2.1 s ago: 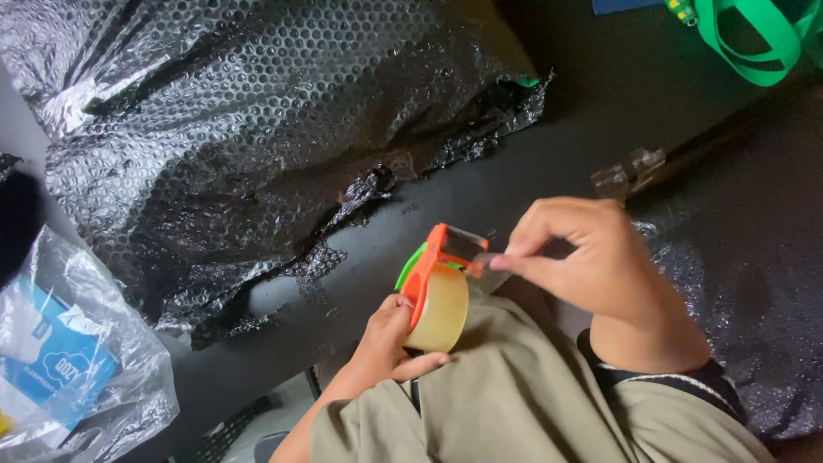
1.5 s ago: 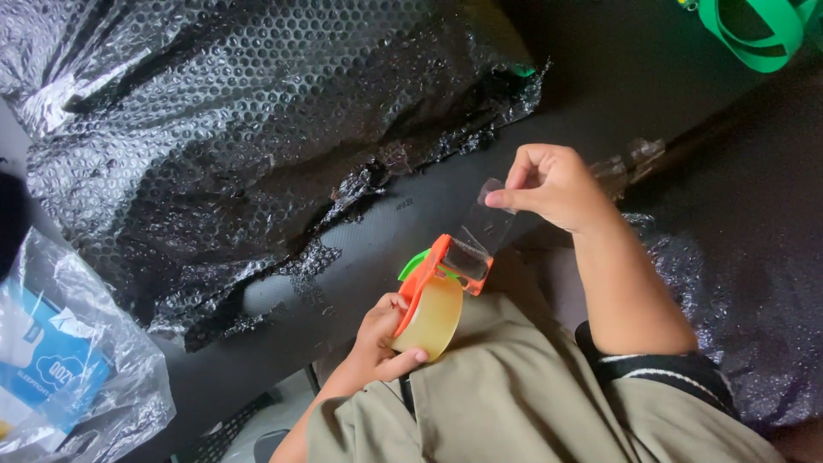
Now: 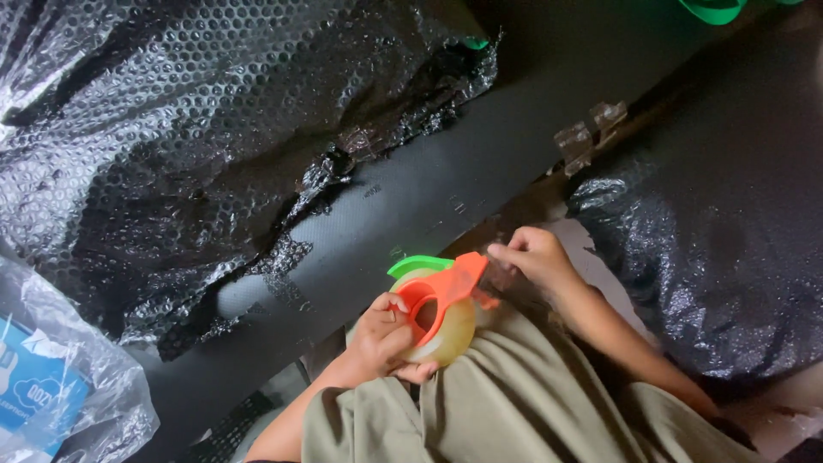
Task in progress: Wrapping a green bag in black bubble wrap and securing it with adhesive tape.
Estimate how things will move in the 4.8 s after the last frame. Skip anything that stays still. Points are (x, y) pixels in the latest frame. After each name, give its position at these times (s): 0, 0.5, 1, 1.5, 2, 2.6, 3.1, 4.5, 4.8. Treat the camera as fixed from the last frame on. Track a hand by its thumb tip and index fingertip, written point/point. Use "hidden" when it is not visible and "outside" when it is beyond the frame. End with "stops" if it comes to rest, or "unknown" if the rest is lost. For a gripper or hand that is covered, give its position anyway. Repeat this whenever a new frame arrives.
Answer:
orange tape dispenser with tape roll: (437, 310) (440, 307) (385, 281) (369, 270) (377, 266) (368, 256) (386, 260) (394, 274) (395, 274)
piece of clear tape: (496, 277) (556, 221) (545, 183) stops
piece of clear tape: hidden hidden hidden hidden hidden hidden hidden (396, 195) (469, 199)
left hand: (436, 356)/(410, 349) (432, 352)/(417, 339) (396, 343)/(382, 319) (397, 328)/(378, 307) (410, 316)/(383, 298) (399, 312)/(387, 288) (425, 319)/(394, 290) (414, 328)/(395, 310) (416, 328)/(403, 305)
right hand: (500, 251)/(516, 256) (565, 208)/(566, 202) (543, 168)/(545, 164) (531, 169)/(540, 133) (382, 234)/(376, 213) (380, 265)/(390, 259) (394, 256)/(414, 271) (399, 194)/(415, 186) (484, 195)/(486, 180)

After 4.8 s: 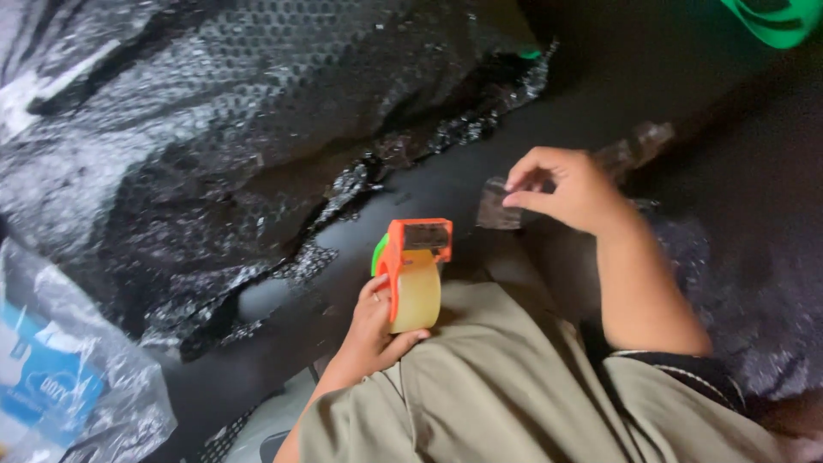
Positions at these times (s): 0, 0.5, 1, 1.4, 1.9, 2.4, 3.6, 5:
orange tape dispenser with tape roll: (413, 275) (413, 270) (410, 269) (409, 267) (407, 271) (410, 269) (403, 272) (418, 295)
piece of clear tape: (498, 206) (539, 233) (537, 217) (528, 207) stops
left hand: (431, 333)/(419, 308) (433, 329)/(419, 308) (430, 326)/(416, 305) (430, 327)/(414, 305) (430, 326)/(410, 308) (431, 326)/(407, 306) (420, 331)/(404, 294) (422, 350)/(406, 330)
right hand: (510, 201)/(513, 186) (544, 229)/(545, 217) (536, 204)/(544, 202) (528, 194)/(546, 176) (442, 245)/(447, 218) (434, 247)/(436, 221) (436, 304)/(442, 298) (465, 194)/(495, 178)

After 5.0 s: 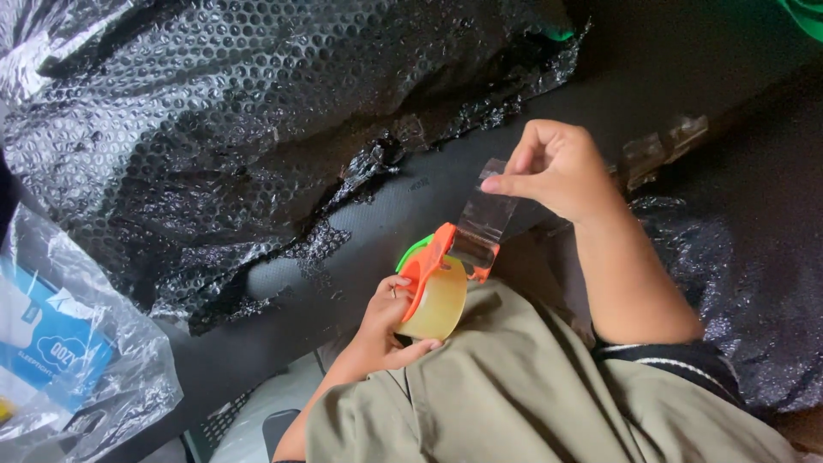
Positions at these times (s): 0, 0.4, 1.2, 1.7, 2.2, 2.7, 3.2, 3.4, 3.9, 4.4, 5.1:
orange tape dispenser with tape roll: (436, 287) (434, 287) (443, 292) (449, 278) (453, 276) (445, 268) (397, 261) (392, 259) (400, 256) (412, 284) (426, 293)
piece of clear tape: (487, 203) (480, 207) (496, 239) (754, 127) (739, 127) (745, 120) (734, 103) stops
left hand: (438, 343)/(423, 322) (433, 345)/(418, 324) (442, 347)/(426, 321) (444, 331)/(434, 308) (447, 327)/(437, 311) (438, 323)/(434, 295) (425, 311)/(401, 289) (422, 310)/(396, 289) (435, 309)/(410, 278) (424, 346)/(419, 310) (426, 344)/(414, 334)
right hand: (489, 185)/(522, 171) (471, 193)/(504, 179) (497, 219)/(524, 217) (775, 120)/(799, 108) (735, 107)/(745, 101) (736, 96)/(801, 58) (429, 254)/(430, 211) (409, 239)/(409, 216) (411, 239)/(419, 241) (421, 259)/(440, 260) (476, 185)/(500, 177)

